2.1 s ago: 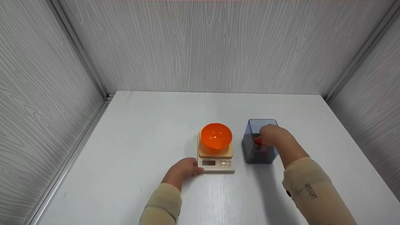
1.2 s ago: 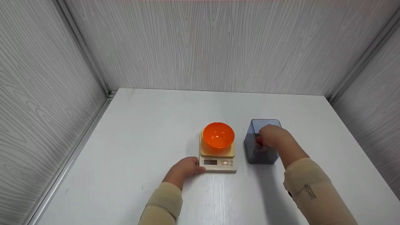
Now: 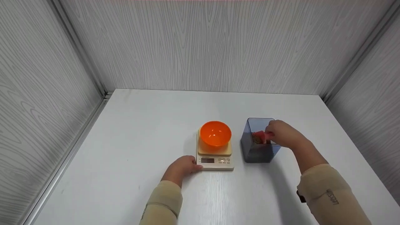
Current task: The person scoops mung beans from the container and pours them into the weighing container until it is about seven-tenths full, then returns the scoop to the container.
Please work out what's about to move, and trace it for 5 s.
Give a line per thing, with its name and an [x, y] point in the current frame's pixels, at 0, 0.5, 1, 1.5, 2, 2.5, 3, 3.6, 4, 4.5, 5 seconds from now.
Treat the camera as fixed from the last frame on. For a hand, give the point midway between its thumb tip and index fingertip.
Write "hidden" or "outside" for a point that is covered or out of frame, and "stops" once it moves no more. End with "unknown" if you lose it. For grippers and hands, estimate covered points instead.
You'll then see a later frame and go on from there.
red plastic scoop: [262, 137] [263, 136] [265, 136] [266, 136] [268, 135] [272, 135] [271, 130] [253, 122] [241, 125] [235, 130] [234, 131]
right hand: [264, 134] [266, 134] [269, 133] [273, 132] [276, 132] [279, 133] [279, 130] [262, 121] [249, 124] [243, 127] [241, 127]

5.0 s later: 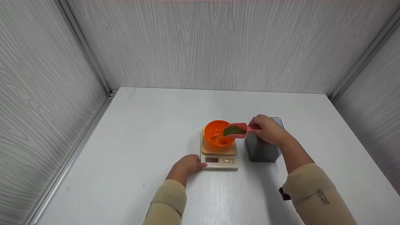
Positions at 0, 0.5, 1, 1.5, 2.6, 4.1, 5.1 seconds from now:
red plastic scoop: [238, 130] [239, 129] [239, 130] [238, 130] [238, 129] [234, 129] [260, 119]
right hand: [246, 127] [247, 126] [247, 126] [245, 126] [244, 125] [241, 126] [270, 117]

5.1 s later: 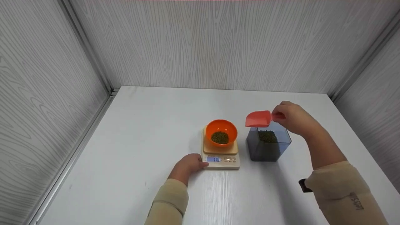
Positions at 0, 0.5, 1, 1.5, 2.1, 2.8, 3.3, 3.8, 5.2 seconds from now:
red plastic scoop: [261, 119] [278, 120] [274, 133] [272, 139] [269, 137] [269, 137] [267, 138] [265, 137] [262, 136]
right hand: [271, 116] [288, 116] [282, 126] [274, 128] [273, 131] [272, 132] [269, 134] [266, 134] [265, 136]

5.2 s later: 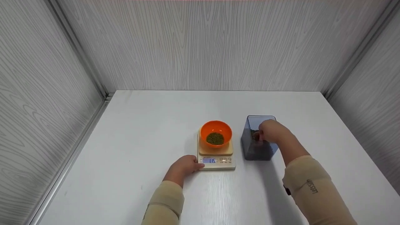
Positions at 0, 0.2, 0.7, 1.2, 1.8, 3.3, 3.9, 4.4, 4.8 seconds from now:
red plastic scoop: [257, 136] [257, 135] [258, 132] [261, 132] [264, 132] [268, 130] [269, 127] [259, 120] [244, 120]
right hand: [259, 135] [259, 135] [262, 128] [267, 128] [272, 129] [277, 130] [277, 126] [268, 120] [253, 120]

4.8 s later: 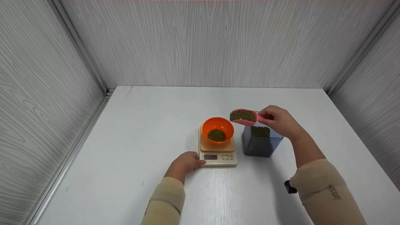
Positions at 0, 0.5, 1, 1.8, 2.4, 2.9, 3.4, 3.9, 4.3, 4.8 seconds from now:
red plastic scoop: [246, 117] [233, 120] [231, 123] [231, 124] stops
right hand: [255, 117] [242, 119] [238, 120] [239, 121] stops

